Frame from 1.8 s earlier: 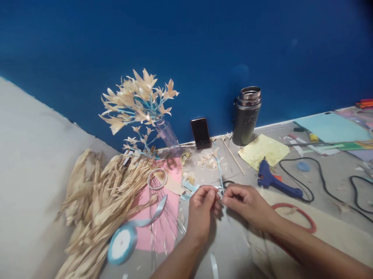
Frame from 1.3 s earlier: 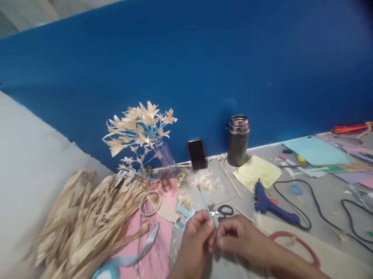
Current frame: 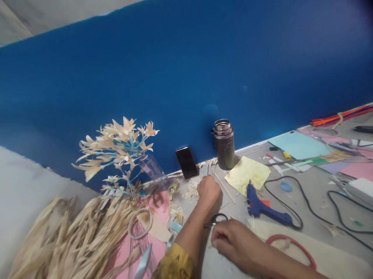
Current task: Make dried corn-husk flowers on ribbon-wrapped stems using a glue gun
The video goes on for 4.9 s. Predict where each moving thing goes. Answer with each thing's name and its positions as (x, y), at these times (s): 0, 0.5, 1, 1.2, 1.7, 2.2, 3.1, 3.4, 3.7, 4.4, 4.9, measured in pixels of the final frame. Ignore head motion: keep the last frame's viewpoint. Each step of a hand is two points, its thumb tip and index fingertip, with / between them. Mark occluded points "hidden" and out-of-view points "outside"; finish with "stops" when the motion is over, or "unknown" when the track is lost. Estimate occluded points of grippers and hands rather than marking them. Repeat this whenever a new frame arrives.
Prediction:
corn-husk flower on thin wire: hidden (203, 167) (201, 170) (197, 167) (177, 166) (200, 186) (202, 195) (204, 194) stops
short light blue ribbon strip: (175, 227) (175, 227) (175, 227) (175, 227) (175, 227) (175, 227) (175, 227) (175, 227) (175, 227) (177, 234) (173, 235)
left hand: (216, 184)/(216, 184) (213, 180)/(209, 181) (218, 193)/(213, 193) (215, 189)/(211, 191) (186, 190)/(186, 192) (210, 225)/(207, 227) (205, 250)/(206, 261) (164, 239)/(169, 238) (163, 230)/(168, 237) (165, 224)/(168, 231) (163, 221)/(161, 226)
right hand: (218, 246)/(214, 253) (219, 242)/(216, 248) (215, 211)/(221, 217) (218, 208)/(222, 214) (221, 203)/(224, 208) (213, 234)/(212, 238) (217, 273)/outside (219, 245)/(220, 248) (221, 241)/(224, 247) (222, 236)/(225, 244) (222, 233)/(226, 242)

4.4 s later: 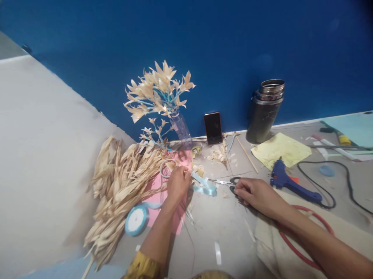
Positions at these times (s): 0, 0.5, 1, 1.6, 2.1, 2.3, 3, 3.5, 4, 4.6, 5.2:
short light blue ribbon strip: (199, 179) (202, 175) (226, 172) (246, 189) (255, 156) (257, 151) (258, 148) (256, 150) (254, 148) stops
blue hot glue gun: (288, 181) (288, 181) (288, 181) (288, 181) (282, 174) (280, 174) (309, 154) (279, 152) (277, 151) (300, 145) (276, 152)
left hand: (188, 172)/(190, 177) (190, 166)/(187, 170) (212, 165)/(208, 171) (238, 189)/(237, 194) (255, 150)/(251, 155) (260, 143)/(255, 152) (255, 150)/(256, 157) (251, 151)/(250, 156) (248, 151)/(248, 156) (248, 152)/(249, 156) (251, 152)/(248, 156)
right hand: (237, 191)/(239, 196) (238, 189)/(240, 195) (238, 174)/(237, 182) (248, 185)/(245, 191) (288, 183)/(285, 175) (289, 184)/(284, 175) (310, 154)/(296, 166) (273, 155)/(271, 166) (276, 154)/(273, 164) (294, 149)/(288, 161) (274, 156)/(273, 168)

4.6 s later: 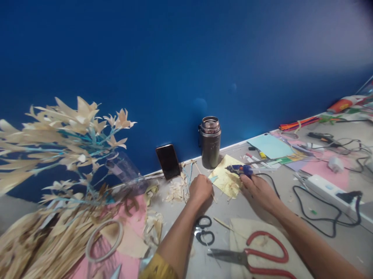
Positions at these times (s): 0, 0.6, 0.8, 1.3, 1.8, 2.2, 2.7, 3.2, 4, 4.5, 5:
corn-husk flower on thin wire: (187, 197) (187, 197) (187, 197) (187, 197) (187, 197) (187, 197) (187, 197) (183, 195) (184, 172) (165, 193) (172, 187)
short light blue ribbon strip: (213, 180) (211, 179) (213, 180) (211, 179) (215, 179) (215, 180) (148, 217) (150, 251) (157, 237) (168, 221) (163, 220)
blue hot glue gun: (243, 171) (229, 182) (232, 178) (230, 180) (232, 184) (234, 187) (237, 191) (241, 203) stops
left hand: (208, 182)/(210, 186) (211, 182)/(209, 185) (211, 183)/(210, 186) (211, 183)/(210, 187) (211, 183)/(211, 189) (212, 182)/(214, 188) (158, 211)/(158, 212) (159, 248)/(157, 245) (166, 231)/(164, 238) (173, 215)/(177, 216) (165, 215)/(171, 213)
right hand: (240, 175)/(240, 186) (228, 185)/(231, 197) (232, 182)/(234, 193) (231, 183)/(233, 195) unknown

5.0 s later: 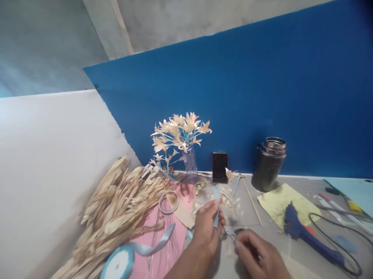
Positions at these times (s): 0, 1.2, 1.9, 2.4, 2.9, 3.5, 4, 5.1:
corn-husk flower on thin wire: (230, 183) (234, 199) (228, 204) (223, 204) (225, 205) (227, 205) (227, 207) (240, 220)
short light blue ribbon strip: (217, 204) (231, 215) (227, 228) (226, 226) (228, 228) (228, 227) (228, 229) (240, 231)
left hand: (222, 200)/(221, 204) (237, 212)/(236, 224) (226, 203)/(224, 210) (222, 205)/(221, 209) (224, 207)/(223, 211) (221, 203)/(222, 207) (227, 209)/(220, 211) (242, 224)/(235, 223)
right hand: (234, 243)/(237, 255) (233, 232)/(235, 240) (229, 241)/(234, 252) (233, 240)/(237, 250) (230, 243)/(234, 254) (230, 241)/(235, 251) (229, 245)/(234, 255) (240, 231)/(239, 232)

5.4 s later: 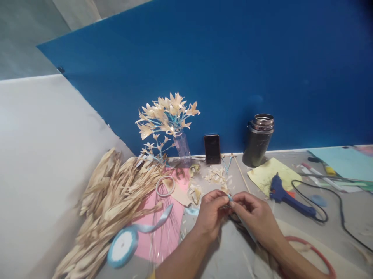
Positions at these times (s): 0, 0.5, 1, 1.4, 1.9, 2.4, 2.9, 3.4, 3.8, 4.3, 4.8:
corn-husk flower on thin wire: (227, 193) (225, 195) (228, 194) (227, 193) (230, 190) (228, 183) (251, 169) (252, 167) stops
short light blue ribbon strip: (230, 199) (229, 201) (232, 204) (231, 204) (239, 216) (226, 205) (247, 183) (246, 183) (249, 184) stops
blue hot glue gun: (284, 195) (284, 195) (284, 195) (284, 195) (284, 195) (281, 189) (282, 191) (298, 180) (288, 183) (288, 182) (289, 181)
left hand: (231, 199)/(226, 200) (230, 200)/(226, 200) (232, 198)/(228, 199) (232, 197)/(227, 202) (234, 199)/(230, 201) (234, 188)/(228, 190) (258, 170)/(251, 172) (253, 171)/(250, 173) (254, 174)/(254, 174) stops
right hand: (231, 202)/(231, 206) (232, 204)/(228, 202) (237, 203)/(230, 205) (235, 203)/(229, 204) (232, 199)/(235, 201) (277, 195)/(273, 189) (288, 199)/(286, 193) (299, 187)/(291, 192) (288, 193)/(281, 201) (288, 192)/(284, 203) (289, 191)/(289, 205)

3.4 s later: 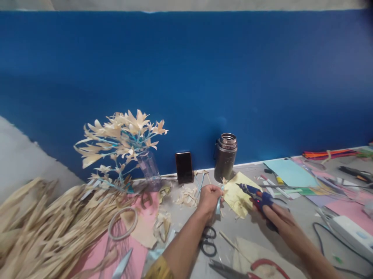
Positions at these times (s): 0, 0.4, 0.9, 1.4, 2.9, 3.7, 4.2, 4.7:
corn-husk flower on thin wire: (223, 187) (225, 188) (225, 188) (225, 188) (223, 179) (222, 175) (233, 182) (245, 196)
short light blue ribbon strip: (219, 205) (221, 206) (221, 206) (221, 207) (226, 192) (227, 196) (233, 195) (244, 205)
blue hot glue gun: (261, 200) (252, 206) (253, 205) (253, 205) (252, 210) stops
left hand: (224, 191)/(222, 193) (225, 194)/(225, 195) (226, 193)/(225, 194) (226, 194)/(225, 196) (228, 183)/(223, 187) (229, 181)/(223, 184) (241, 194)/(233, 192) (253, 203)/(244, 204)
right hand: (262, 206)/(257, 210) (254, 213)/(249, 222) (254, 212)/(252, 223) (254, 211)/(256, 226) (243, 212)/(242, 215) (228, 211)/(231, 221) (233, 211)/(233, 216) (252, 202)/(244, 198)

